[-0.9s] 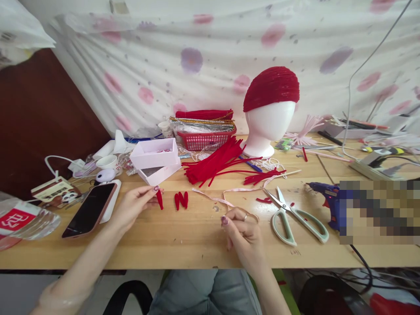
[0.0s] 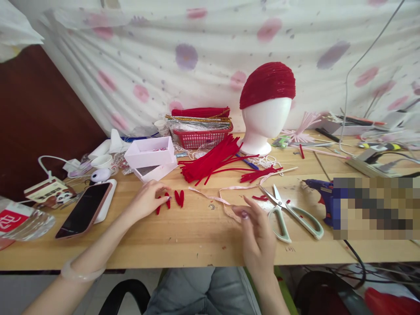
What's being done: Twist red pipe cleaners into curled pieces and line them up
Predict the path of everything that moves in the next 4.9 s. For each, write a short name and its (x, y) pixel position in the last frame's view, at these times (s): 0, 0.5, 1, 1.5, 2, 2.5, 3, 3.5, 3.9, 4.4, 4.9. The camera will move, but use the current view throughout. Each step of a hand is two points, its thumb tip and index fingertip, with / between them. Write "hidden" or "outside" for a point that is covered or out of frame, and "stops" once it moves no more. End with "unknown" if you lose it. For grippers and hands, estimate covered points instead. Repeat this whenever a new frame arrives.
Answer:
folded red pipe cleaner piece: (177, 199) (169, 203) (165, 199) stops
folded red pipe cleaner piece: (182, 199) (172, 201) (169, 197) stops
red pipe cleaner: hidden hidden hidden (262, 154) (266, 199) (211, 200) (233, 205) (227, 202) (240, 234) (322, 238) (204, 201)
left hand: (171, 194)/(171, 190) (174, 194)/(177, 196) (248, 177)/(245, 171) (240, 153)/(240, 157) (243, 215)/(242, 227) (193, 215)/(191, 230) (208, 221)/(206, 236) (202, 220)/(200, 231) (218, 235)/(226, 230) (196, 217)/(192, 225) (198, 199)/(198, 206)
right hand: (246, 216)/(246, 198) (312, 220)/(293, 246) (264, 210)/(261, 218) (279, 211)/(273, 210) (248, 207)/(232, 210) (307, 207)/(304, 216) (239, 212)/(223, 217) (318, 229)/(302, 229) (247, 215)/(248, 249) (343, 226)/(341, 264) (365, 245)/(345, 249)

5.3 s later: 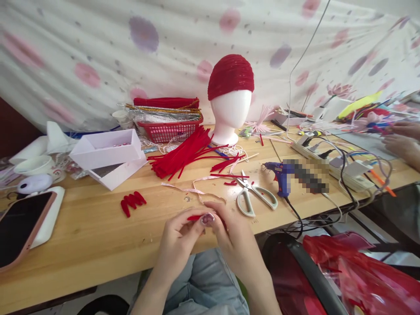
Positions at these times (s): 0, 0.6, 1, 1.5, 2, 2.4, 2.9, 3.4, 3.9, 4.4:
red pipe cleaner: (200, 218) (227, 199) (217, 189) (201, 199) (193, 212) (218, 222) (236, 216) (203, 190) (189, 193) (186, 194)
pale pink ribbon: (202, 193) (201, 194) (200, 193) (199, 192) (200, 202) (209, 202) (212, 201) (211, 211) (203, 200) (200, 204)
left hand: (207, 215)/(211, 215) (169, 188)/(174, 186) (176, 186)/(178, 190) (185, 198)/(190, 195) (181, 202)/(190, 198) (177, 189)/(179, 186) (176, 186)/(176, 183) (182, 193)/(184, 191) (183, 191)/(189, 192) (182, 192)/(190, 192)
right hand: (209, 215)/(202, 208) (231, 199)/(226, 207) (218, 191)/(215, 197) (204, 199)/(208, 209) (193, 210)/(200, 219) (217, 217)/(220, 228) (237, 213)/(234, 217) (205, 191)/(208, 195) (196, 195)/(192, 197) (193, 197)/(191, 199)

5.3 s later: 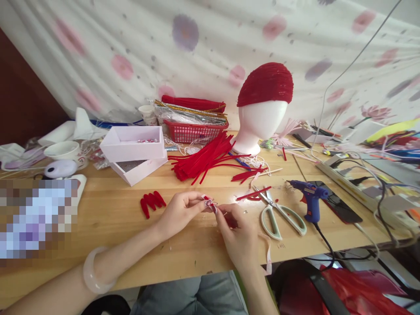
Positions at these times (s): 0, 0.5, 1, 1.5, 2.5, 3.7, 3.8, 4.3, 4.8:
pale pink ribbon: (262, 241) (260, 243) (250, 234) (221, 234) (223, 237) (225, 242) stops
left hand: (211, 203)/(213, 205) (209, 201)/(210, 202) (205, 194)/(206, 194) (203, 191)/(203, 191) (202, 191)/(201, 191) (204, 191)/(204, 191) (205, 192)/(204, 191) (206, 193)/(205, 192) (206, 194)/(207, 194)
right hand: (218, 211)/(215, 212) (217, 206)/(217, 205) (211, 198)/(205, 208) (209, 204)/(204, 216) (210, 208)/(205, 217) (213, 206)/(211, 208) stops

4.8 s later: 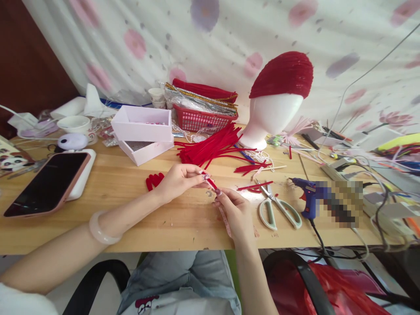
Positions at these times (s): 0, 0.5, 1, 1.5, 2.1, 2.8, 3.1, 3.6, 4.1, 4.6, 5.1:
red pipe cleaner: (214, 186) (213, 188) (216, 190) (244, 182) (248, 195) (240, 187) (237, 185) (238, 193) (231, 191) (232, 193) (221, 189)
pale pink ribbon: (226, 225) (226, 224) (225, 222) (228, 223) (231, 224) (215, 191) (213, 192) (215, 186) (221, 192) (237, 200) (237, 200)
left hand: (211, 178)/(211, 179) (209, 176)/(209, 176) (211, 186)/(216, 185) (210, 173)/(215, 169) (258, 194)/(246, 182) (238, 177)/(235, 171) (237, 178)/(236, 174) (240, 179)/(235, 180) (233, 174)/(228, 173) (233, 176)/(227, 175) (236, 199)/(229, 199)
right hand: (217, 191)/(212, 191) (216, 191)/(212, 193) (217, 190)/(212, 190) (247, 186)/(240, 180) (259, 189)/(251, 176) (237, 194)/(230, 179) (238, 195)/(230, 184) (242, 201)/(232, 198) (244, 202)/(226, 214) (237, 206)/(223, 209) (231, 207)/(218, 207)

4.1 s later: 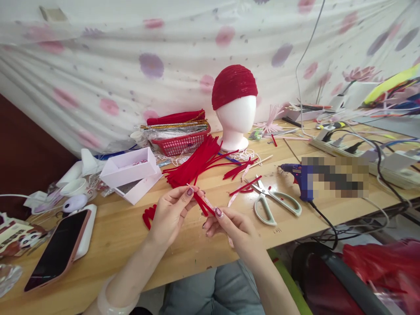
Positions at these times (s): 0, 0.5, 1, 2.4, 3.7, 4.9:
red pipe cleaner: (202, 204) (204, 206) (198, 205) (209, 211) hidden (197, 224)
pale pink ribbon: (210, 205) (225, 209) stops
left hand: (196, 190)/(197, 189) (197, 191)/(197, 190) (211, 210)/(210, 211) (207, 205)/(213, 202) (206, 221)/(212, 220) (207, 228)/(208, 236)
right hand: (215, 210)/(206, 227) (211, 216)/(202, 223) (209, 219)/(200, 222) (218, 223)/(209, 229) (216, 222)/(215, 237) (217, 236)/(215, 247)

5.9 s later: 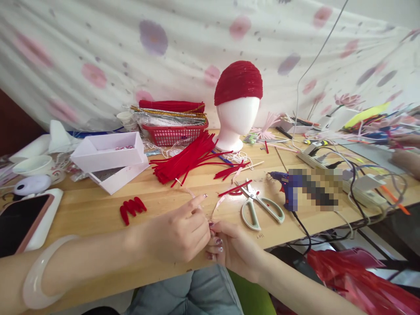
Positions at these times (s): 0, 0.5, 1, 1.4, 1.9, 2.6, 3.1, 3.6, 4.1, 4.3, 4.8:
red pipe cleaner: (211, 229) (205, 229) (214, 226) (210, 231) (205, 237) (198, 227) (209, 234) (197, 215) (194, 231) (188, 235) (198, 241)
left hand: (206, 233)/(202, 231) (213, 230)/(213, 245) (207, 232)/(203, 238) (206, 228)/(203, 240) (217, 231)/(214, 244) (212, 224)/(206, 242) (211, 238)/(210, 251) (214, 221)/(205, 226) (194, 209)/(183, 230) (188, 214)/(173, 235) (197, 221)/(190, 233)
right hand: (209, 229)/(217, 235) (221, 228)/(218, 241) (211, 223)/(222, 237) (208, 221)/(217, 234) (223, 226)/(223, 245) (215, 216)/(218, 235) (217, 229)/(219, 247) (213, 228)/(217, 241) (198, 242)/(208, 261) (195, 249)/(208, 269) (197, 251)/(206, 271)

